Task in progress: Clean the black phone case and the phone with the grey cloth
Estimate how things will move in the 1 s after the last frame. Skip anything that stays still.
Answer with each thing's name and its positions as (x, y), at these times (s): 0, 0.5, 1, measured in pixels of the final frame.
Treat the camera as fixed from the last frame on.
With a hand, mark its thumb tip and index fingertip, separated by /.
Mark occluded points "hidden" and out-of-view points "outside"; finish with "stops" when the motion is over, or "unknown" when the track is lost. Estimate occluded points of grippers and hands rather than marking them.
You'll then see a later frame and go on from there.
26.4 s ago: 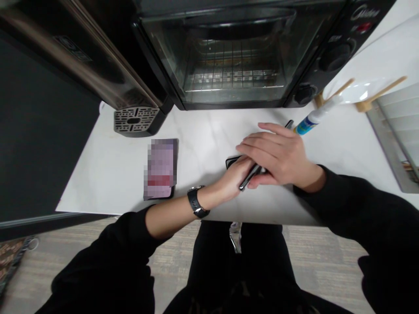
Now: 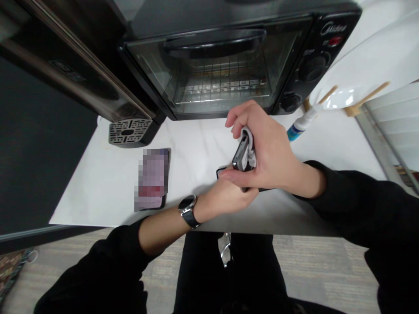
dark phone with silver edges: (241, 158) (243, 172) (258, 174)
grey cloth: (249, 153) (249, 165) (270, 167)
left hand: (253, 185)/(250, 190) (258, 188)/(259, 179) (264, 186)/(266, 162)
right hand: (215, 177)/(237, 141) (224, 170)/(236, 170) (246, 178)/(261, 163)

